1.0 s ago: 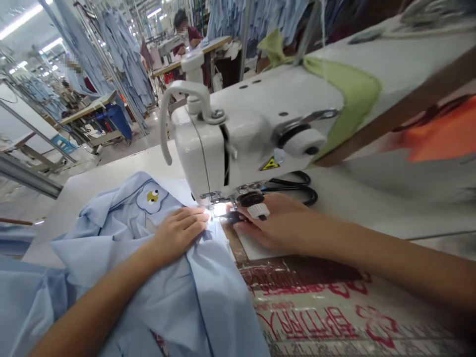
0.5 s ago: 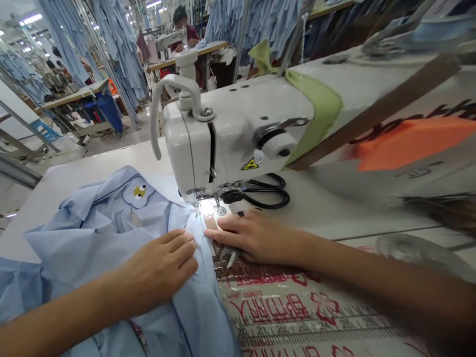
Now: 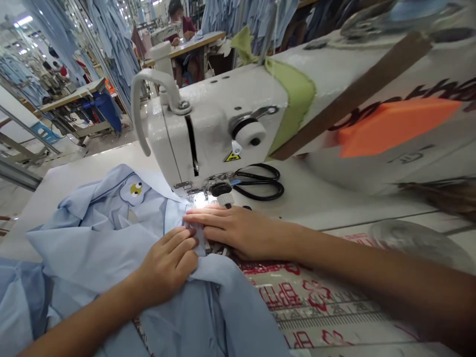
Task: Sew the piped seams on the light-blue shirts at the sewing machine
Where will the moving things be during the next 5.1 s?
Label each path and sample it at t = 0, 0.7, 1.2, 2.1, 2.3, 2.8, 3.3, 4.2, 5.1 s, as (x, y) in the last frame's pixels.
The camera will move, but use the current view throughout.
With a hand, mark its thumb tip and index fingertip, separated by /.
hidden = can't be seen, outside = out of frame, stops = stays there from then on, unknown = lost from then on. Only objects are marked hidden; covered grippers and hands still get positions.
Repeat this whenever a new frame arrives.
light-blue shirt with cartoon patch: (134, 253) (130, 247) (130, 247) (143, 297) (140, 344) (170, 309) (146, 247) (142, 245) (150, 256)
small blue-handled scissors: (227, 243) (226, 241) (228, 237) outside outside hidden outside (230, 256) (239, 259)
left hand: (191, 255)/(198, 259) (199, 258)/(205, 257) (198, 253)/(203, 251) (177, 283)/(180, 280) (161, 277)/(151, 284) (132, 228)/(134, 236) (203, 335)/(210, 325) (193, 322)/(202, 311) outside
right hand: (220, 240)/(204, 238) (215, 241)/(212, 243) (216, 237)/(215, 240) outside outside unknown

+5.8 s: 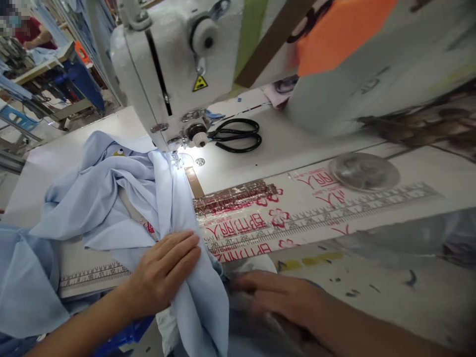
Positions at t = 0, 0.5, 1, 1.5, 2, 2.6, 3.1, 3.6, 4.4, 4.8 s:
light-blue shirt with cartoon patch: (145, 203) (149, 230) (143, 214) (134, 207) (132, 207) (129, 207) (131, 208) (133, 193) (139, 190) (136, 197)
small blue-handled scissors: hidden hidden hidden hidden (204, 189) (207, 190) (211, 190) (211, 186) (216, 190) (220, 231)
left hand: (188, 269)/(204, 252) (171, 240)/(178, 232) (204, 284)/(214, 267) (195, 270)/(207, 260) (182, 260)/(198, 243) (185, 259)/(196, 244) (186, 261)/(198, 247) (189, 251)/(204, 236) (183, 228)/(189, 223) (160, 210)/(155, 211)
right hand: (286, 329)/(244, 326) (247, 342)/(218, 336) (228, 319)/(213, 330) unknown

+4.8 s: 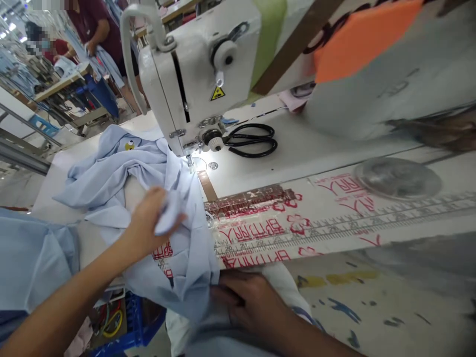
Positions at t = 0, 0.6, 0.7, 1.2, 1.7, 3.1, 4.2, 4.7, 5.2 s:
light-blue shirt with cartoon patch: (152, 198) (159, 211) (162, 207) (156, 200) (157, 199) (150, 180) (133, 188) (129, 184) (133, 186)
small blue-handled scissors: (235, 235) (245, 313) (245, 310) (256, 234) (237, 200) hidden (237, 163) (225, 191) (238, 232)
left hand: (175, 212)/(170, 212) (207, 259)/(203, 257) (211, 262)/(206, 262) (207, 264)/(212, 258) (204, 267)/(210, 262) (190, 198)/(194, 197) (187, 194)/(195, 182) (173, 211)/(168, 219) (172, 212)/(162, 210)

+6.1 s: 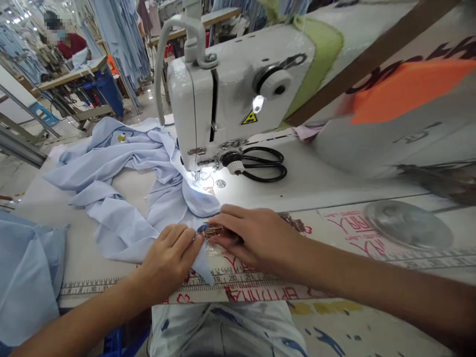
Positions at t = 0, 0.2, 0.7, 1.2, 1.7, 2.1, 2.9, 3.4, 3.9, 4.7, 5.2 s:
light-blue shirt with cartoon patch: (141, 193) (140, 190) (139, 192) (138, 195) (135, 192) (131, 192) (134, 184) (138, 179) (135, 180) stops
small blue-handled scissors: (222, 234) (212, 224) (211, 222) (246, 205) (220, 233) (225, 236) (237, 232) (210, 200) (217, 196) (214, 187) (209, 190)
left hand: (197, 249)/(203, 239) (197, 248)/(204, 236) (196, 251)/(209, 238) (188, 247)/(204, 235) (189, 242)/(200, 229) (189, 243)/(201, 232) (199, 235)/(203, 224) (204, 241)/(207, 220) (204, 228)/(210, 222) (200, 223)/(205, 219) (202, 226)/(203, 221)
right hand: (215, 237)/(214, 237) (201, 222)/(205, 225) (206, 221)/(208, 222) (222, 216)/(221, 216) (207, 222)/(203, 222) (210, 227)/(204, 224) (220, 230)/(209, 229) (202, 205)/(207, 205) (204, 207)/(213, 198) (198, 189)/(211, 195) (198, 195)/(202, 194)

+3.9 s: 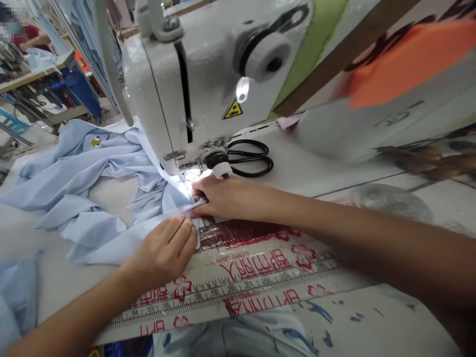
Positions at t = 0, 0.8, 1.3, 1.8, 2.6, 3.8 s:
light-blue shirt with cartoon patch: (108, 193) (105, 195) (105, 195) (106, 194) (98, 192) (100, 193)
small blue-handled scissors: (204, 199) (200, 190) (195, 193) (198, 190) (208, 182) (212, 201)
left hand: (193, 240)/(199, 231) (188, 233)/(193, 227) (190, 236)/(192, 230) (189, 230)/(191, 229) (176, 214)/(180, 213) (185, 232)/(189, 228)
right hand: (191, 213)/(200, 202) (183, 194)/(197, 198) (183, 201)/(188, 199) (189, 200)/(199, 201) (193, 188)/(202, 186) (207, 203)/(189, 201)

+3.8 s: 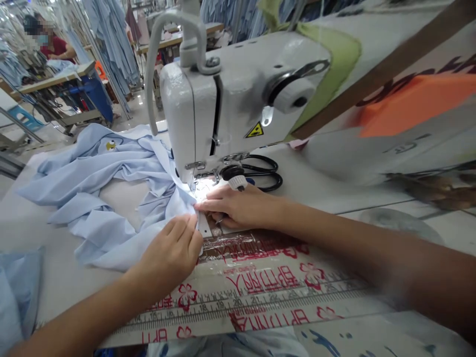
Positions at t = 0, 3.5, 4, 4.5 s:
light-blue shirt with cartoon patch: (115, 193) (110, 183) (109, 183) (101, 176)
small blue-handled scissors: (222, 211) (210, 192) (211, 193) (214, 198)
left hand: (195, 239)/(198, 236) (198, 215)/(201, 212) (200, 214)/(202, 212) (186, 197)/(187, 198)
right hand: (217, 213)/(198, 208) (217, 192)/(220, 197) (213, 192)/(219, 198) (210, 202)/(211, 196)

